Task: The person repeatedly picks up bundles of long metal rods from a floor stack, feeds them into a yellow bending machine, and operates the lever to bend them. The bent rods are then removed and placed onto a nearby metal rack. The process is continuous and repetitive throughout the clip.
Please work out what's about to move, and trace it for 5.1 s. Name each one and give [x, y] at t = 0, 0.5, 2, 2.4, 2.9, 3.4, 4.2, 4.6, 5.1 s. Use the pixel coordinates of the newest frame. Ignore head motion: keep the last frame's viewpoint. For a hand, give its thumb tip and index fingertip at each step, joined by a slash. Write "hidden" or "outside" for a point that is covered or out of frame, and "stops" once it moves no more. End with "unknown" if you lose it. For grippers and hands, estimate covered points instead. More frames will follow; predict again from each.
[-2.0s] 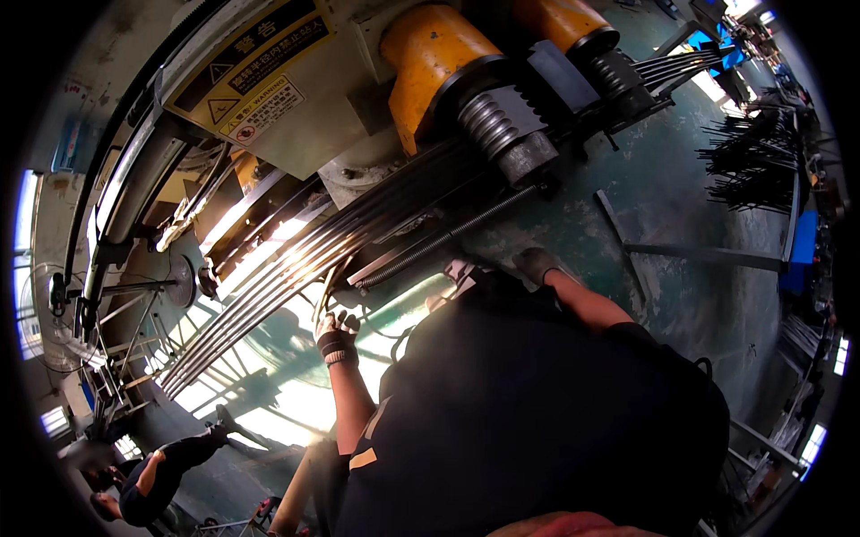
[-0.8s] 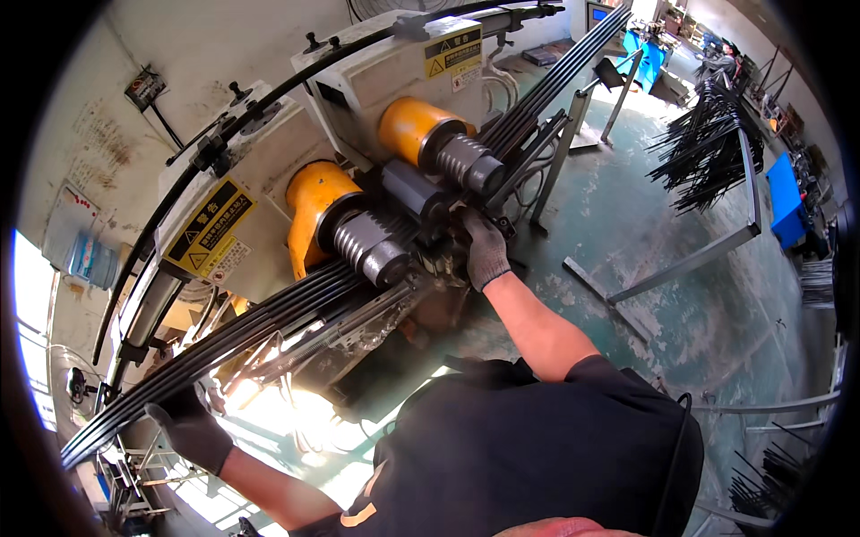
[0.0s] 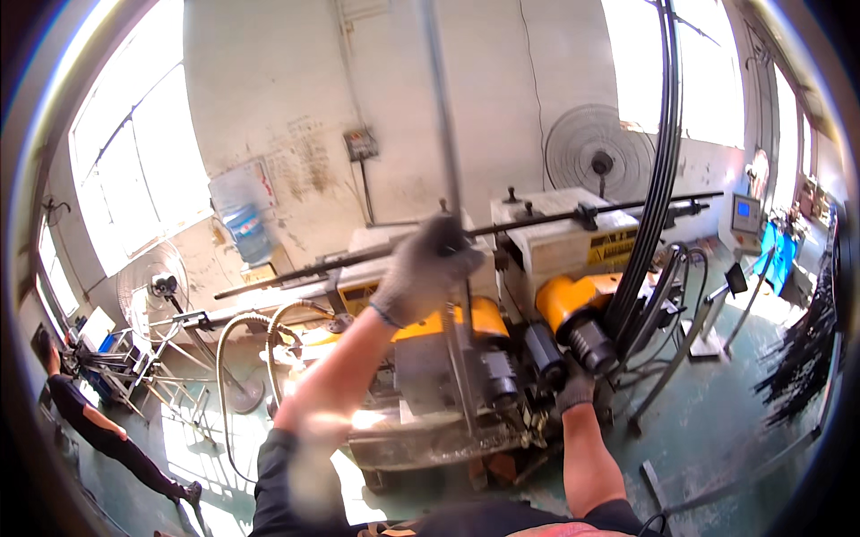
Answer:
bundle of black metal rods: [551, 389] [543, 373] [541, 378] [542, 378] [536, 386] [541, 389] [499, 504] outside hidden
left hand: [471, 255]/[460, 242] [484, 256]/[467, 247] [462, 217]/[444, 206] [459, 223]/[443, 207] [447, 227]/[430, 213] [443, 226]/[431, 212] outside unknown
right hand: [566, 353]/[569, 348] [560, 348]/[561, 345] [553, 361]/[550, 359] [556, 363]/[551, 361] [555, 364]/[547, 363] [555, 363]/[548, 363] [490, 425]/[488, 419] outside unknown

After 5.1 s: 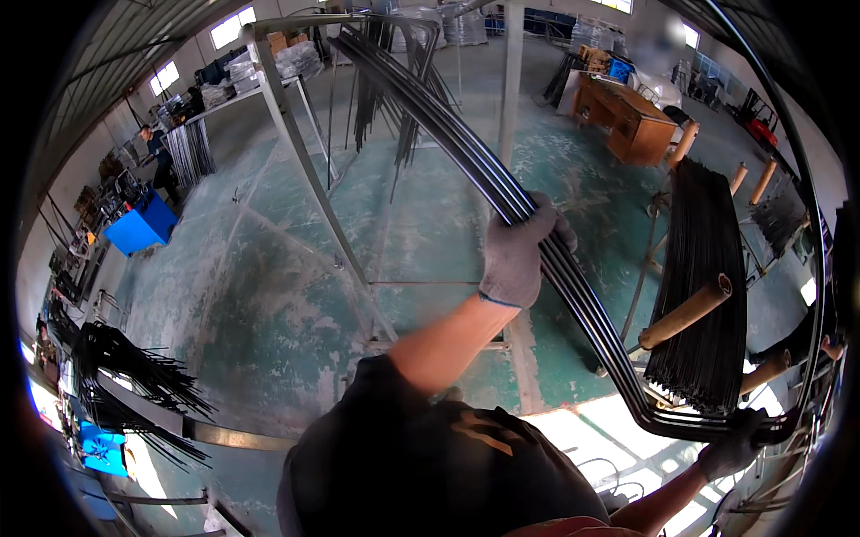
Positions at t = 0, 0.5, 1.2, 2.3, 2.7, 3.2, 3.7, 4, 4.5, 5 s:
bundle of black metal rods: [719, 427] [643, 80] [376, 82] hidden hidden hidden hidden hidden hidden hidden
bundle of black metal rods: hidden hidden hidden hidden hidden hidden [739, 320] [736, 333] [713, 364] [695, 499]
left hand: [549, 208]/[549, 204] [381, 130]/[388, 125] [435, 267]/[439, 271] [685, 326]/[683, 328] [697, 333]/[694, 336] [706, 348]/[704, 349] [721, 352]/[719, 355] [729, 337]/[728, 345] [732, 359]/[731, 362] [747, 463]/[748, 466]
right hand: [762, 409]/[757, 410] outside [647, 310]/[657, 304] [719, 396]/[718, 398] [715, 399]/[715, 403] [720, 396]/[719, 402] [731, 398]/[725, 414] [705, 470]/[701, 482] [604, 534]/outside outside

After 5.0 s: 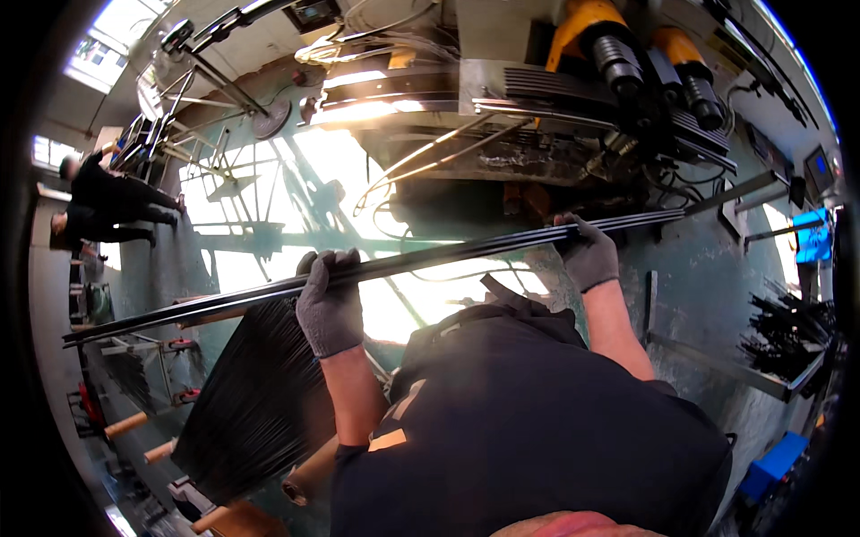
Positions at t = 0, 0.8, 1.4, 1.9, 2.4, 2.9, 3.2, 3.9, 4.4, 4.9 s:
bundle of black metal rods: [417, 260] [553, 108] [573, 112] [565, 101] [563, 61] [550, 68] [510, 81] [371, 51] [385, 42] [465, 51]
left hand: [313, 268]/[309, 256] [344, 106]/[353, 103] [450, 75]/[455, 71] [360, 79]/[367, 74] [388, 76]/[399, 72] [424, 75]/[436, 73] [446, 79]/[461, 78] [245, 125]/[251, 120] [248, 118]/[253, 109] [226, 133]/[244, 121]
right hand: [588, 223]/[579, 215] [677, 125]/[672, 119] [663, 113]/[652, 112] [646, 123]/[653, 124] [671, 159]/[661, 149] [641, 182]/[636, 186] [617, 201]/[614, 200] [574, 244]/[568, 252] [566, 242]/[561, 252] [545, 247]/[547, 247]

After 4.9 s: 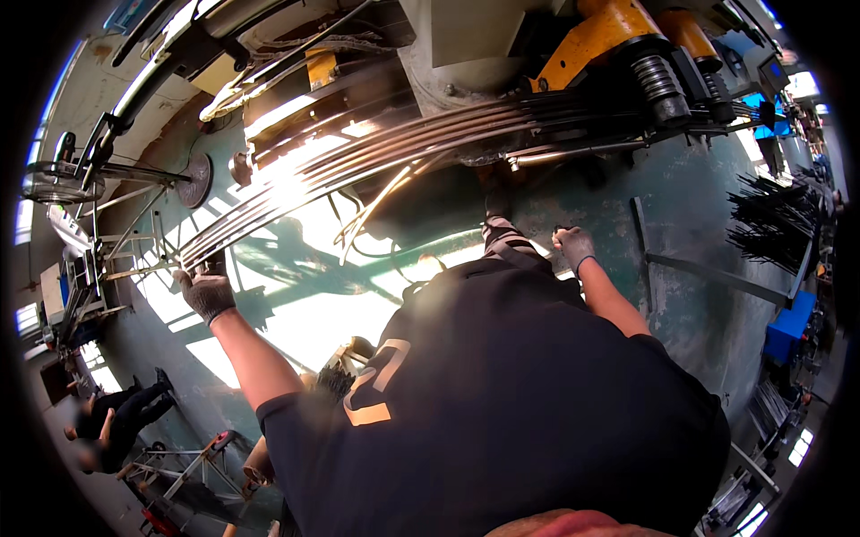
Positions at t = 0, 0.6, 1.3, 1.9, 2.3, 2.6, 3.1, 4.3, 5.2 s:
bundle of black metal rods: [517, 121] [610, 101] [610, 101] [610, 101] [610, 101] [610, 101] [610, 101] [671, 110] [617, 105]
left hand: [175, 272]/[186, 245] [407, 228]/[415, 226] [418, 252]/[416, 254] [404, 249]/[397, 254] [404, 160]/[407, 157] outside unknown
right hand: [559, 241]/[561, 240] [570, 199]/[573, 195] [574, 286]/[574, 292] [567, 225]/[568, 227] [642, 172]/[640, 168] [692, 141]/[688, 135] unknown

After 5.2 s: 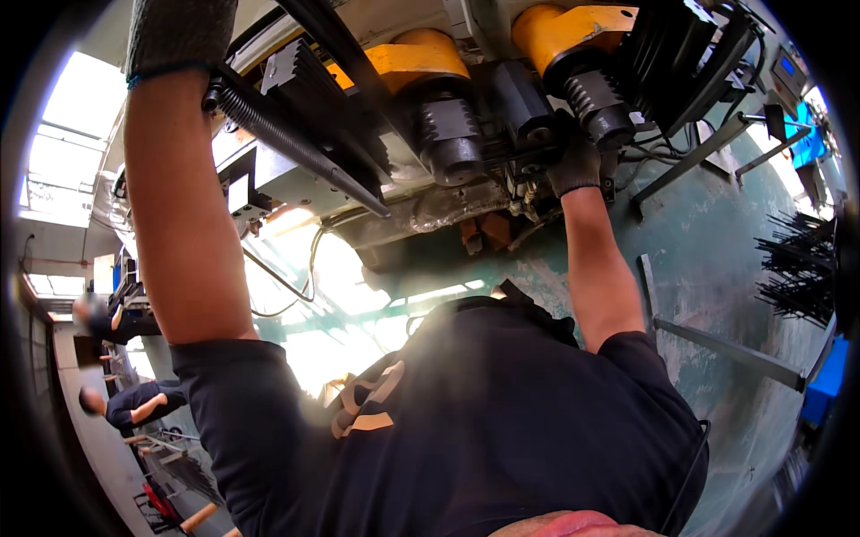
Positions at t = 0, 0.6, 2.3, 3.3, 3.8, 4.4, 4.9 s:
bundle of black metal rods: [527, 154] [514, 153] [416, 418] hidden hidden hidden hidden
right hand: [565, 119]/[558, 111] [556, 124]/[546, 112] [355, 346]/[355, 346] unknown

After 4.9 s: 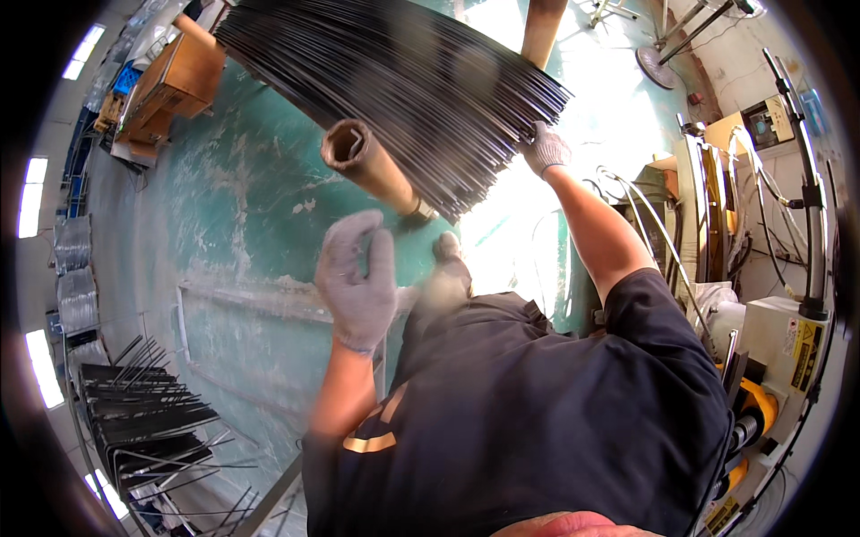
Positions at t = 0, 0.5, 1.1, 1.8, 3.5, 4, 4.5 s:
bundle of black metal rods: hidden hidden hidden hidden [587, 281] [686, 370] [720, 380]
left hand: [372, 229]/[365, 215] [354, 120]/[356, 117] [339, 141]/[343, 128] [336, 144]/[339, 131] [585, 123]/[591, 121] [724, 176]/[736, 179] [735, 194]/[736, 204]
right hand: [522, 142]/[537, 127] [545, 4]/outside [543, 7]/outside [519, 103]/[531, 100] [596, 449]/[601, 442] [642, 476]/[642, 471] [691, 475]/[694, 471]

